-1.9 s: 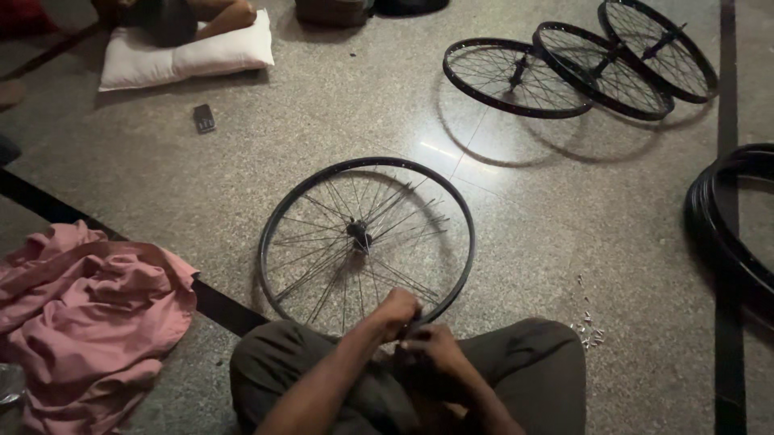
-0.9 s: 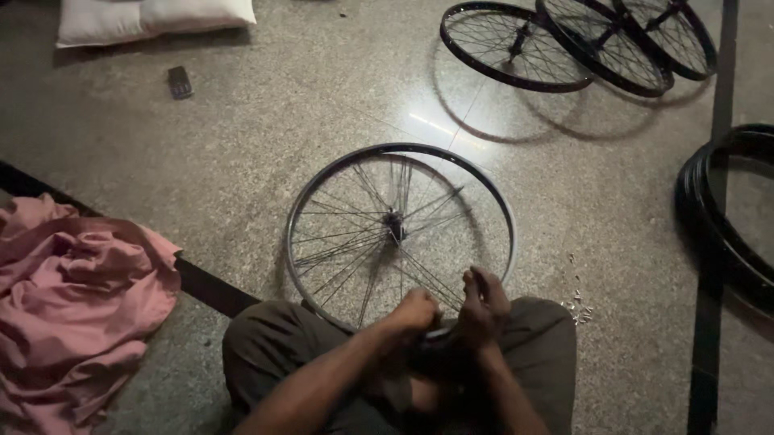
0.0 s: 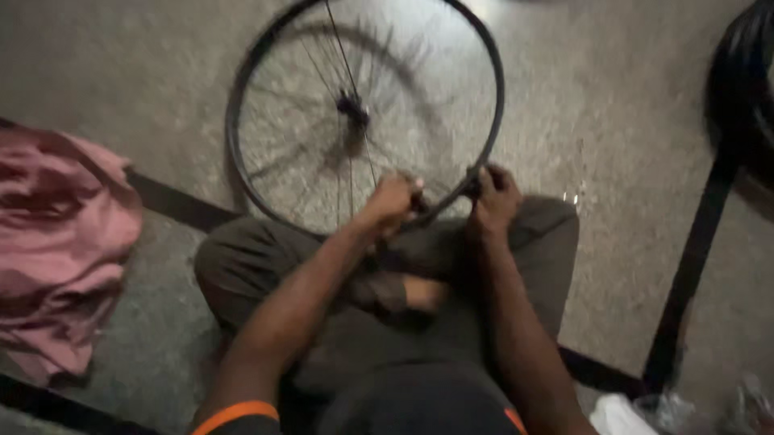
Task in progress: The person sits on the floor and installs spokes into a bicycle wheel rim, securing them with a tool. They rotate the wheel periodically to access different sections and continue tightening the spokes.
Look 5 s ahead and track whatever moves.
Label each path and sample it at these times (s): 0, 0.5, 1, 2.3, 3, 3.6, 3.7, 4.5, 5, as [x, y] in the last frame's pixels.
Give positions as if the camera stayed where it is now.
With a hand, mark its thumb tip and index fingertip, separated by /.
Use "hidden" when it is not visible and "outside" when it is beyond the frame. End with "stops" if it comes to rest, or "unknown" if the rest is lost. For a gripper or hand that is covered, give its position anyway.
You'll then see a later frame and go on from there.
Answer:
small dark screwdriver: [478, 184] [449, 209] [446, 213] [445, 215] hidden hidden hidden hidden hidden
left hand: [416, 211]/[419, 188] [429, 183]/[427, 191] [430, 184]/[427, 195] [427, 188]/[425, 198] [426, 200]/[405, 198] [433, 206]/[430, 211] [435, 210]/[434, 210] [431, 196]/[421, 199] [435, 200]/[426, 211]
right hand: [483, 170]/[482, 166] [451, 209]/[451, 203] [443, 213]/[443, 207] [437, 215]/[443, 210] [433, 216]/[441, 211] [439, 217]/[446, 208] [439, 216]/[445, 209] [440, 221]/[447, 215] [447, 220]/[450, 220]

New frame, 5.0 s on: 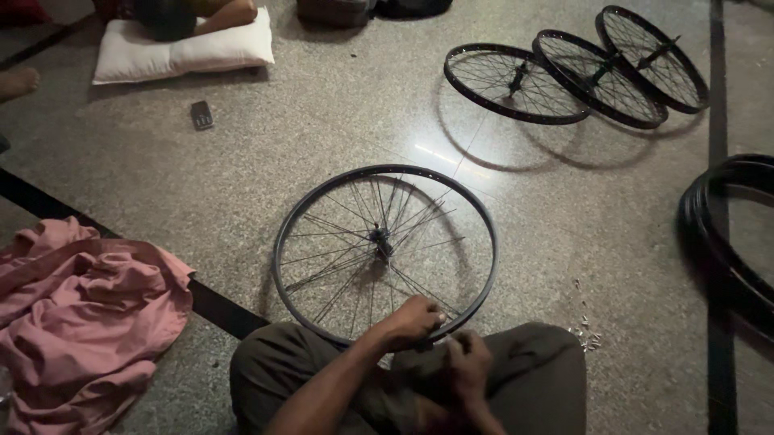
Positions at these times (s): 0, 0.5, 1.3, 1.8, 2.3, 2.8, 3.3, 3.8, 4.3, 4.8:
partly laced black bicycle wheel: [383, 255] [413, 258] [410, 262] [406, 264] [412, 267] stops
left hand: [442, 317]/[433, 327] [442, 350]/[439, 344] [383, 175]/[385, 170] [379, 172]/[377, 167] [352, 182]/[351, 179] [364, 180]/[354, 180] [361, 182]/[354, 179] [337, 205]/[332, 196] [332, 207]/[328, 198] [328, 207]/[322, 205]
right hand: [453, 338]/[456, 338] [441, 283]/[438, 288] [410, 292]/[407, 283] [410, 295]/[408, 283] [415, 294]/[413, 283] stops

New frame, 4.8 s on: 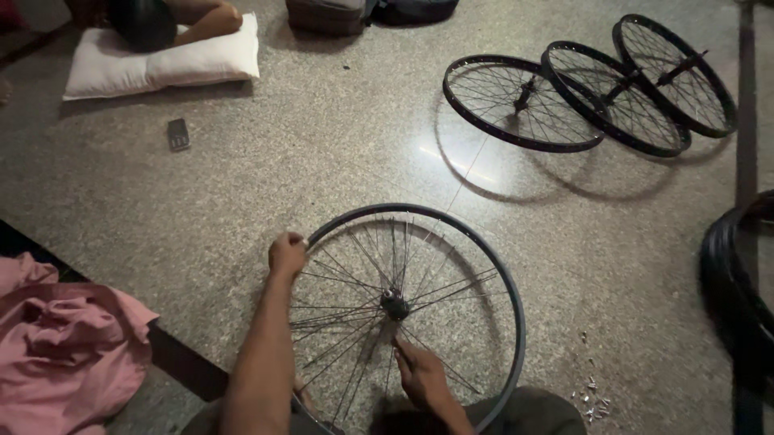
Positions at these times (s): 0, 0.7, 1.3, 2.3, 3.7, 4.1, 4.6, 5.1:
partly laced black bicycle wheel: [397, 318] [397, 321] [400, 317] [407, 314] [401, 300] [401, 303] [404, 326] [407, 324]
left hand: [307, 242]/[301, 239] [297, 267]/[287, 265] [288, 268]/[281, 262] [284, 300]/[276, 306] [275, 323]/[280, 329] [272, 320]/[277, 327] [277, 328]/[278, 330] [281, 342]/[276, 336]
right hand: [399, 356]/[396, 342] [399, 357]/[398, 343] [402, 353]/[399, 337] [407, 353]/[404, 337] [398, 339]/[397, 328] [400, 344]/[397, 333] [403, 358]/[401, 343] [405, 357]/[403, 343]

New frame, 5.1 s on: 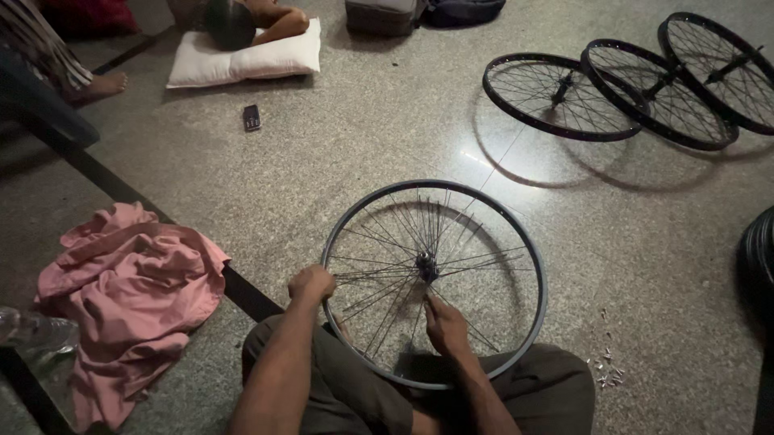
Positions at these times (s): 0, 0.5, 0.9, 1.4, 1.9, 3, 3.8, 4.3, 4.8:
left hand: [322, 285]/[318, 281] [325, 283]/[321, 280] [329, 276]/[324, 282] [327, 277]/[327, 281] [315, 290]/[317, 290] [332, 292]/[334, 282] [363, 318]/[369, 310] [322, 256]/[317, 252] [326, 264]/[319, 259]

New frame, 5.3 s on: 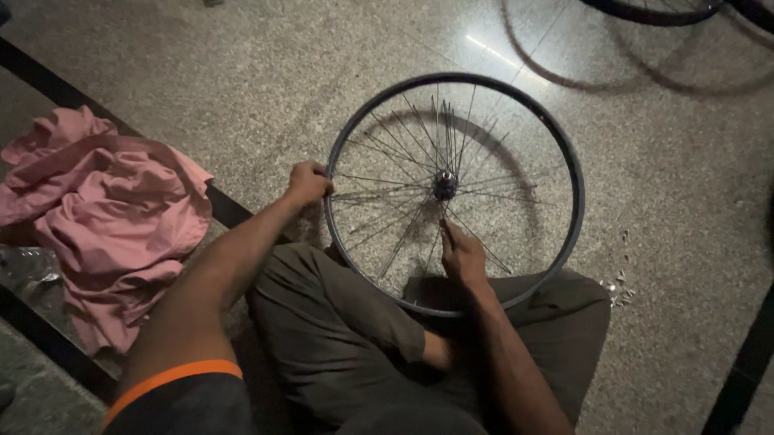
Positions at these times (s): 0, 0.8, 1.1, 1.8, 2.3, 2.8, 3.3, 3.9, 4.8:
left hand: [332, 187]/[328, 178] [342, 156]/[337, 146] [341, 157]/[337, 149] [342, 152]/[339, 148] [342, 153]/[340, 147] [366, 119]/[366, 109] [363, 119]/[360, 114] [360, 115]/[354, 114] [456, 283]/[451, 279]

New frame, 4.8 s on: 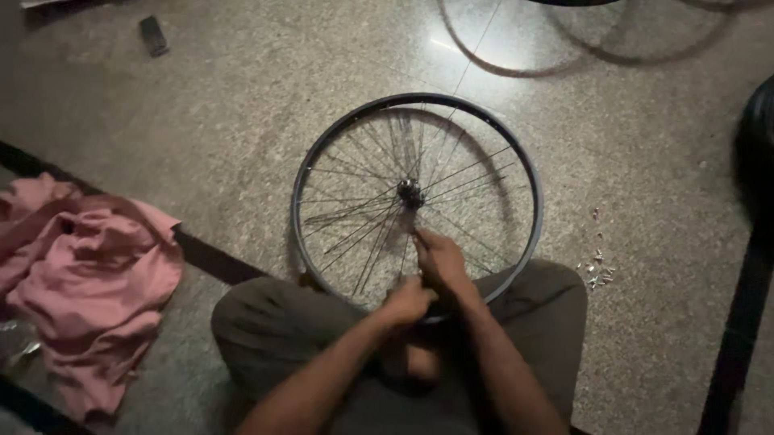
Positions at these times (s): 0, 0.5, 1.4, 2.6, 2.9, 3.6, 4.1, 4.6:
partly laced black bicycle wheel: [416, 205] [410, 206] [372, 162] stops
small dark screwdriver: [421, 242] hidden hidden [450, 252] [460, 248] [459, 245] stops
left hand: [433, 296]/[429, 292] [440, 297]/[432, 289] [438, 234]/[443, 240] [443, 231]/[440, 238] stops
right hand: [415, 240]/[412, 232] [432, 239]/[431, 227] [462, 261]/[456, 252] [445, 253]/[448, 249] [452, 248]/[453, 244] [447, 244]/[451, 242] stops

